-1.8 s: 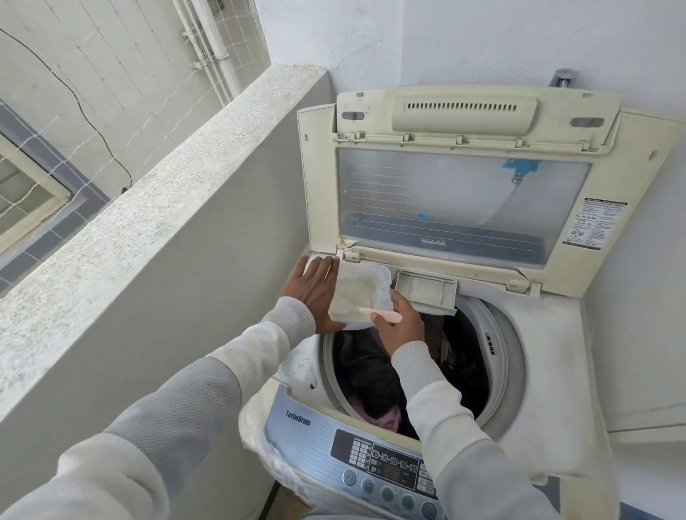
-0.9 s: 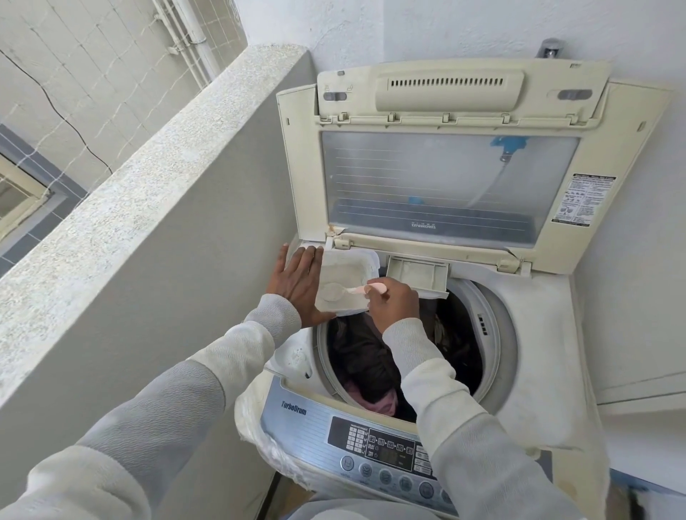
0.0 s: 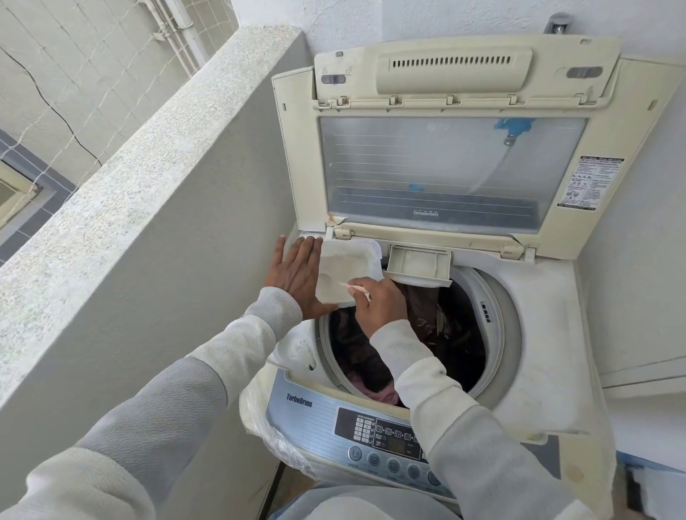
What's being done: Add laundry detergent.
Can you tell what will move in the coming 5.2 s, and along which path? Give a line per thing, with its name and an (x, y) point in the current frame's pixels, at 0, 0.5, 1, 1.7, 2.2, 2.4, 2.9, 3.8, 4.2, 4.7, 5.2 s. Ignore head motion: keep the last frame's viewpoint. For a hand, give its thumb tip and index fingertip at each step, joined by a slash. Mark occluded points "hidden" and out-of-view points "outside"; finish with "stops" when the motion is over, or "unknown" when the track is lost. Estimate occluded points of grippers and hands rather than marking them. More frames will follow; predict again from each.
pink-handled plastic spoon: (352, 286) (366, 279) (348, 291) (361, 283) (389, 271) (421, 257) (455, 261) (427, 258) (348, 274) (361, 290) (355, 287)
right hand: (355, 287)/(352, 281) (379, 282)/(375, 281) (352, 290)/(349, 291) (391, 276)/(390, 278) (420, 267)/(421, 267) (458, 256)/(460, 257) (478, 259)/(476, 261) (460, 260)/(458, 256) (352, 278)/(348, 273) (365, 291)/(364, 290) (353, 287)/(349, 289)

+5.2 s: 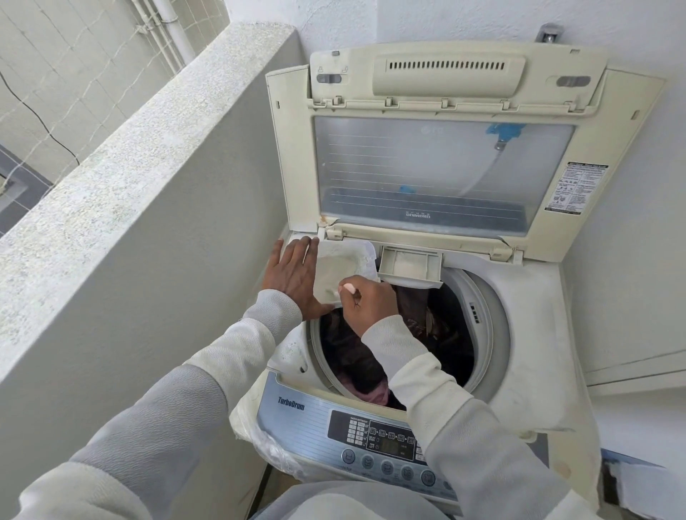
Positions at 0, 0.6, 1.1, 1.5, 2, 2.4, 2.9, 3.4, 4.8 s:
pink-handled plastic spoon: (348, 288) (358, 287) (378, 281) (436, 251) (454, 264) (440, 264) (398, 259) (345, 292) (356, 284)
right hand: (346, 288)/(342, 290) (380, 282)/(380, 282) (405, 278)/(404, 278) (472, 255)/(475, 255) (474, 262)/(472, 264) (450, 270)/(447, 263) (425, 257)/(422, 252) (344, 294)/(338, 293) (373, 278)/(373, 278)

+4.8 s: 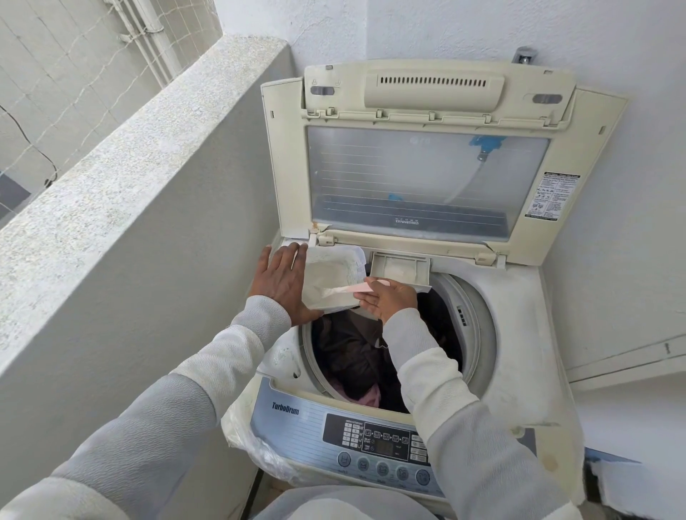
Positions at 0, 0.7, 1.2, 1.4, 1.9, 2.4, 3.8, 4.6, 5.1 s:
pink-handled plastic spoon: (348, 288) (379, 274) (433, 266) (420, 265) (414, 268) (426, 258) (347, 292) (350, 290) (370, 284)
right hand: (366, 282)/(365, 282) (409, 269)/(411, 269) (457, 265)/(461, 264) (437, 262)/(435, 262) (427, 270)/(423, 264) (451, 258)/(451, 252) (350, 294)/(344, 295) (372, 286)/(371, 285) (398, 283)/(400, 282)

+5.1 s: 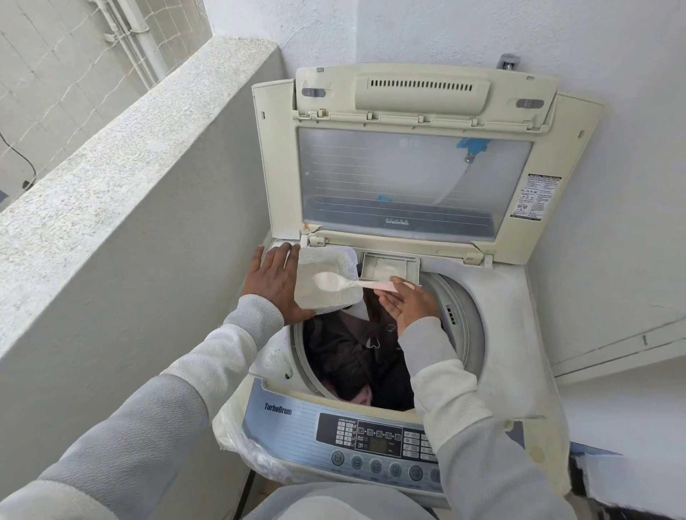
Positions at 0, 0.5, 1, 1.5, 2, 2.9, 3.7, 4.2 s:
pink-handled plastic spoon: (361, 283) (430, 273) (439, 272) (425, 270) (398, 267) (336, 290) (345, 287) (372, 280)
right hand: (389, 282)/(391, 281) (458, 277)/(461, 278) (455, 271)/(454, 268) (435, 275)/(430, 270) (412, 271)/(408, 263) (337, 290)/(330, 289) (367, 283)/(370, 282) (405, 282)/(407, 282)

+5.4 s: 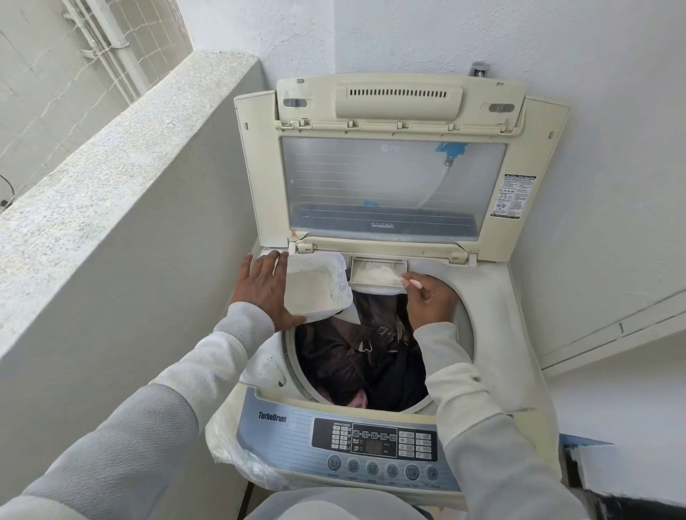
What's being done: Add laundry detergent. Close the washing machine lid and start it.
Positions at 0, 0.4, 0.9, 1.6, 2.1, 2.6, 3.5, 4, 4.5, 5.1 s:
clear plastic detergent container: (313, 284) (312, 284) (314, 284) (319, 283) (266, 242) outside (43, 222) stops
pink-handled plastic spoon: (399, 278) (408, 264) (327, 285) (321, 251) (315, 217) (315, 217) hidden hidden hidden hidden
left hand: (306, 321)/(280, 254) (307, 318)/(280, 252) (307, 318)/(281, 250) (312, 311)/(285, 244) (278, 269)/(213, 218) outside (87, 202)/outside (361, 296)/(347, 226) (371, 288)/(366, 242) (365, 267)/(368, 241)
right hand: (407, 283)/(403, 277) (435, 266)/(436, 263) (333, 278)/(331, 275) (317, 303)/(325, 288) (300, 253)/(285, 254) (28, 173)/outside (161, 250)/(144, 180) (374, 280)/(402, 224) (393, 285)/(406, 239) (404, 271)/(411, 245)

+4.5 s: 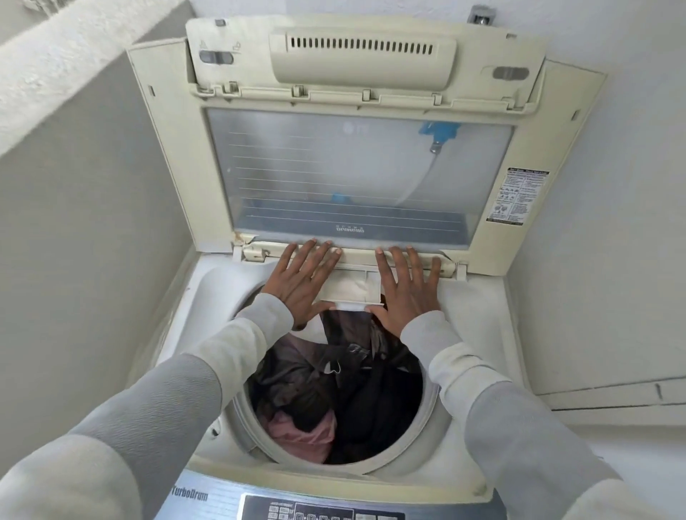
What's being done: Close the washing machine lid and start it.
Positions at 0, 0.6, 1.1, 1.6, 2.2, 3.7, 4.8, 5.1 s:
detergent dispenser drawer: (349, 289) (352, 278) (355, 274) (347, 275) (347, 275) hidden hidden hidden
washing machine lid: (357, 163) (357, 163) (357, 163) (353, 160) (357, 185) (336, 371) stops
left hand: (335, 306)/(331, 248) (331, 276)/(333, 246) (338, 271)/(333, 250) (293, 103)/outside (251, 91)/(192, 52) outside/(246, 446) outside/(244, 451) outside/(244, 452)
right hand: (363, 303)/(380, 246) (378, 282)/(386, 253) (376, 278)/(384, 255) (405, 114)/(480, 3) (441, 118)/(509, 67) outside/(427, 462) outside/(449, 475) outside/(448, 475)

